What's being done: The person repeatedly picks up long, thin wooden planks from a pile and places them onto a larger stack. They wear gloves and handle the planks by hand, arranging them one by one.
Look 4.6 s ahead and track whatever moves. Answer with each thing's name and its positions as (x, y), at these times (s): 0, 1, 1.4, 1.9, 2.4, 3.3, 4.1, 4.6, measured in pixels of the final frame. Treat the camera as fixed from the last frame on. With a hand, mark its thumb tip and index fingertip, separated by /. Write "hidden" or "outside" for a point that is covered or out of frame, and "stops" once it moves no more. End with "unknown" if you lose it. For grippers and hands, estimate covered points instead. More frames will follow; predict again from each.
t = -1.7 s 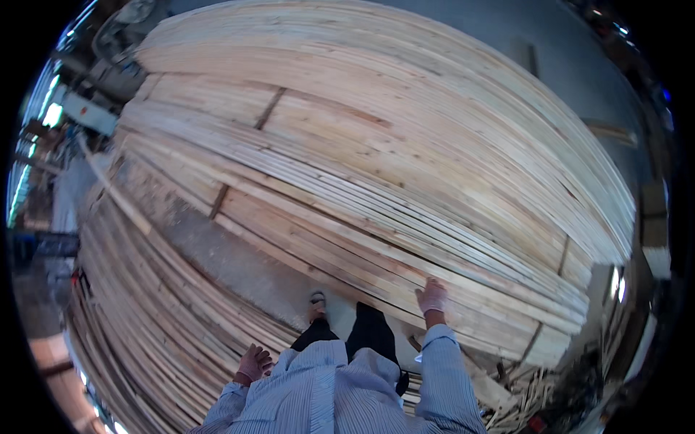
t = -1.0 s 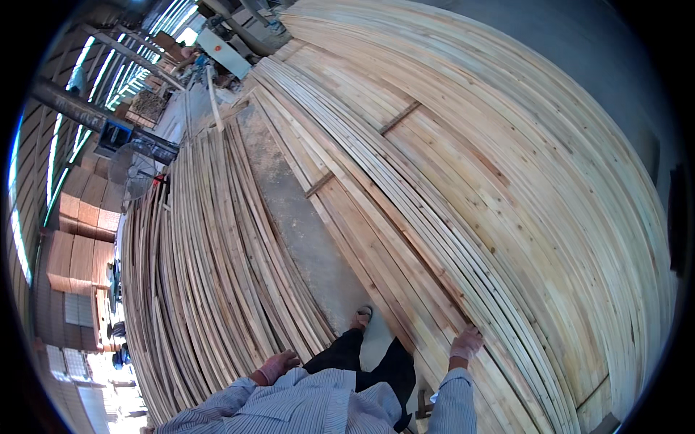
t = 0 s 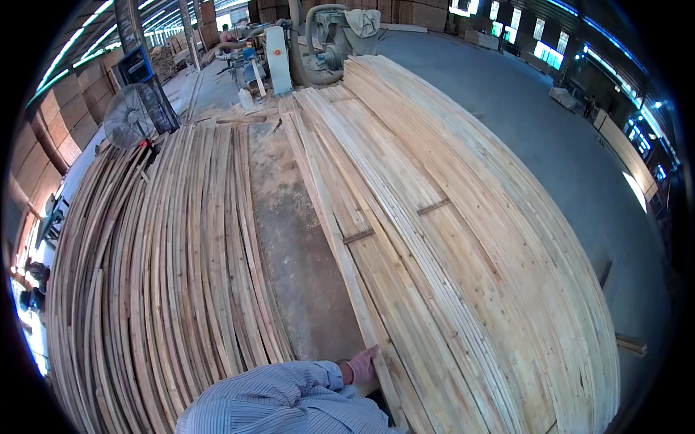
long thin wooden plank: (341, 258) (311, 256) (291, 252) (305, 256) (298, 245) (303, 245) (297, 211) (315, 145)
left hand: (375, 348)/(383, 354) (359, 340)/(366, 345) (333, 298)/(343, 301) (372, 387)/(380, 383) (358, 328)/(365, 331) (381, 386)/(382, 393) (324, 263)/(327, 259) (310, 297)/(308, 307)
right hand: (407, 430)/(416, 425) outside outside (403, 424)/(411, 419) outside (384, 396)/(395, 392) outside outside

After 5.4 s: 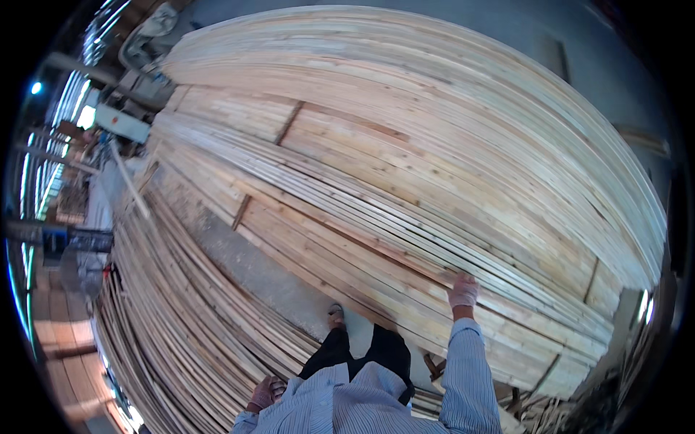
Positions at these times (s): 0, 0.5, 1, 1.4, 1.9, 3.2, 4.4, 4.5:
long thin wooden plank: (353, 230) (313, 233) (201, 257) (182, 263) (163, 265) (160, 288) (212, 291) (214, 290)
left hand: (269, 375)/(276, 382) (283, 356)/(282, 360) (307, 289)/(313, 290) (307, 294)/(311, 295) (234, 269)/(243, 269) (280, 316)/(289, 315) (294, 343)/(303, 341) (299, 346)/(306, 341)
right hand: (450, 289)/(462, 275) (445, 304)/(451, 303) (414, 394)/(419, 381) (378, 400)/(389, 388) (365, 404)/(375, 395) (424, 414)/(435, 402) (297, 357)/(319, 351) (291, 357)/(313, 347)

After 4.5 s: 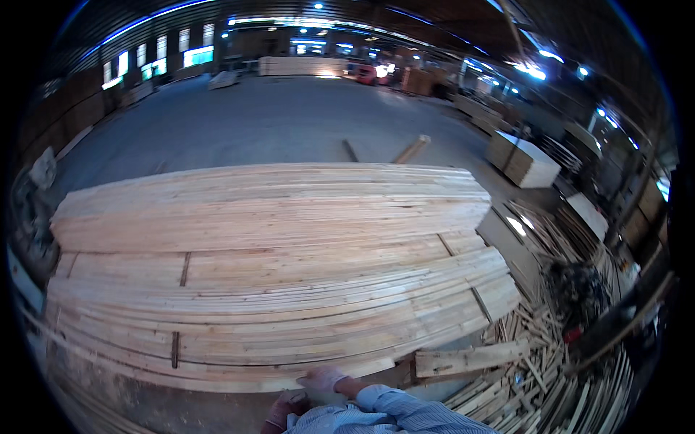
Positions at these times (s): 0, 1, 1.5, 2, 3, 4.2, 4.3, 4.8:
long thin wooden plank: (201, 382) (103, 332) (103, 332) (103, 332) hidden hidden hidden hidden
long thin wooden plank: hidden (316, 314) (316, 314) (328, 312) (327, 343) (167, 376) (166, 378) (152, 377)
left hand: (300, 399)/(302, 394) (213, 403)/(224, 401) outside outside (286, 391)/(283, 388) (258, 383)/(267, 382) (249, 385)/(258, 383) (238, 375)/(248, 370)
right hand: (302, 386)/(310, 378) (381, 395)/(389, 397) (373, 337)/(380, 335) (363, 318)/(364, 319) (370, 356)/(368, 351) (431, 366)/(432, 353) (428, 367)/(430, 355) (398, 370)/(405, 364)

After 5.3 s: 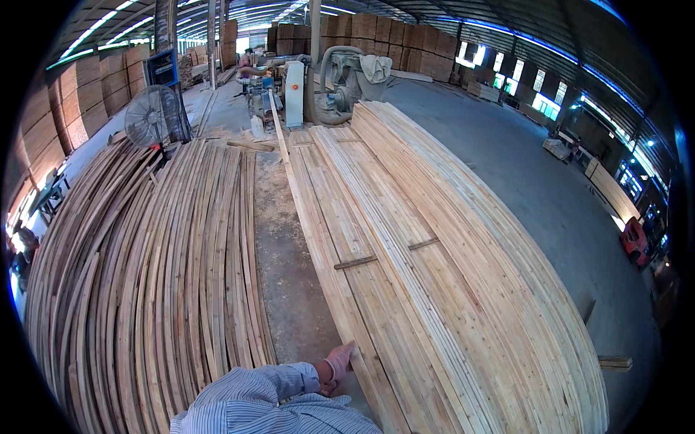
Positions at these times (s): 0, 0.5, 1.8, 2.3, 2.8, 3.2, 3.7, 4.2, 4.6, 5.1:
long thin wooden plank: (317, 250) (322, 241) (320, 241) (287, 125) (287, 125) (287, 125) (287, 125) (287, 125) hidden hidden
long thin wooden plank: hidden hidden hidden (421, 316) (421, 316) (443, 356) (437, 361) (399, 303) (361, 279) (349, 273)
left hand: (354, 342)/(360, 348) (344, 296)/(349, 303) (341, 296)/(346, 303) (319, 298)/(325, 303) (307, 349)/(308, 358) (318, 362)/(322, 374) (330, 381)/(335, 377) (378, 379)/(390, 373) (391, 381)/(391, 385) (374, 375)/(379, 376)
right hand: outside outside (389, 433)/(394, 429) outside (434, 419)/(430, 420) (453, 416)/(448, 416) (450, 425)/(446, 422) outside outside (400, 427)/(403, 427)

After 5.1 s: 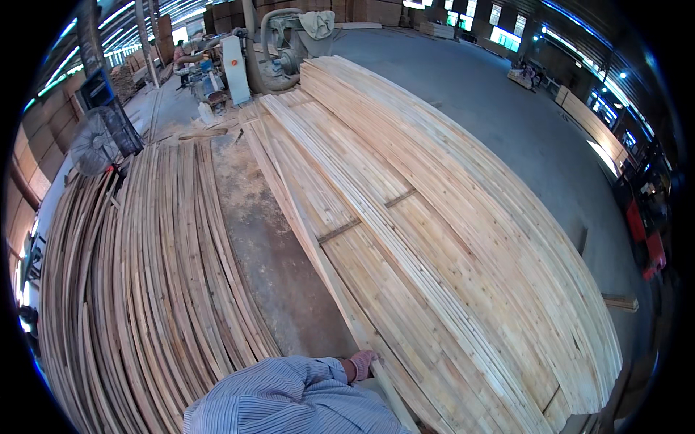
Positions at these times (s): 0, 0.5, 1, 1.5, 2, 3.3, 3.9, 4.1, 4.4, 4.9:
long thin wooden plank: (321, 260) (305, 251) (280, 255) (281, 253) (267, 237) (284, 217) (306, 156) (306, 156) (306, 156) hidden
long thin wooden plank: hidden hidden hidden hidden hidden hidden (441, 322) (441, 322) (441, 322) (435, 300)
left hand: (377, 356)/(382, 355) (367, 359)/(371, 358) (318, 306)/(333, 314) (368, 358)/(379, 364) (320, 285)/(327, 288) (311, 275)/(320, 278) (301, 309)/(306, 316) (310, 335)/(305, 344) (323, 364)/(317, 370) (315, 380)/(320, 378)
right hand: (414, 410)/(417, 407) (428, 425)/(429, 424) outside (420, 433)/(430, 427) outside (415, 420)/(421, 419) (431, 407)/(429, 408) (454, 386)/(449, 387) (474, 372)/(466, 370) (471, 374)/(470, 374)

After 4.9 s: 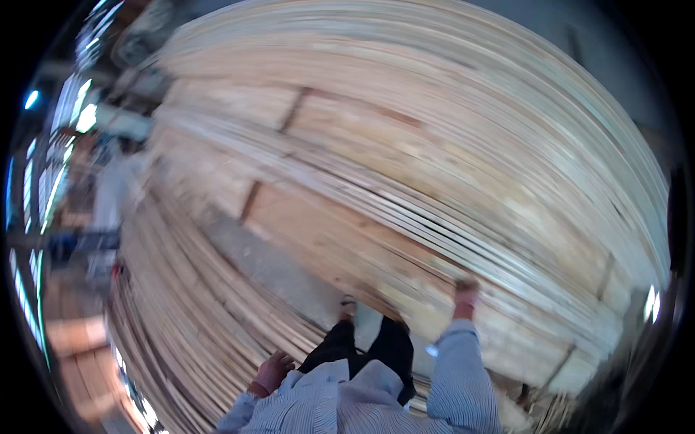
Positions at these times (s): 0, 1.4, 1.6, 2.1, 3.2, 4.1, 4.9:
long thin wooden plank: (364, 217) (339, 355) (353, 367) (208, 309) (198, 314) (155, 313) (183, 302)
left hand: (286, 372)/(291, 366) (292, 296)/(299, 297) (292, 301)/(301, 300) (308, 341)/(305, 330) (262, 340)/(284, 331) (206, 307)/(216, 299) (284, 358)/(297, 359)
right hand: (470, 278)/(469, 279) (390, 424)/(410, 419) (436, 431)/(450, 425) outside/(454, 427) (392, 416)/(409, 404) outside (289, 374)/(306, 363)

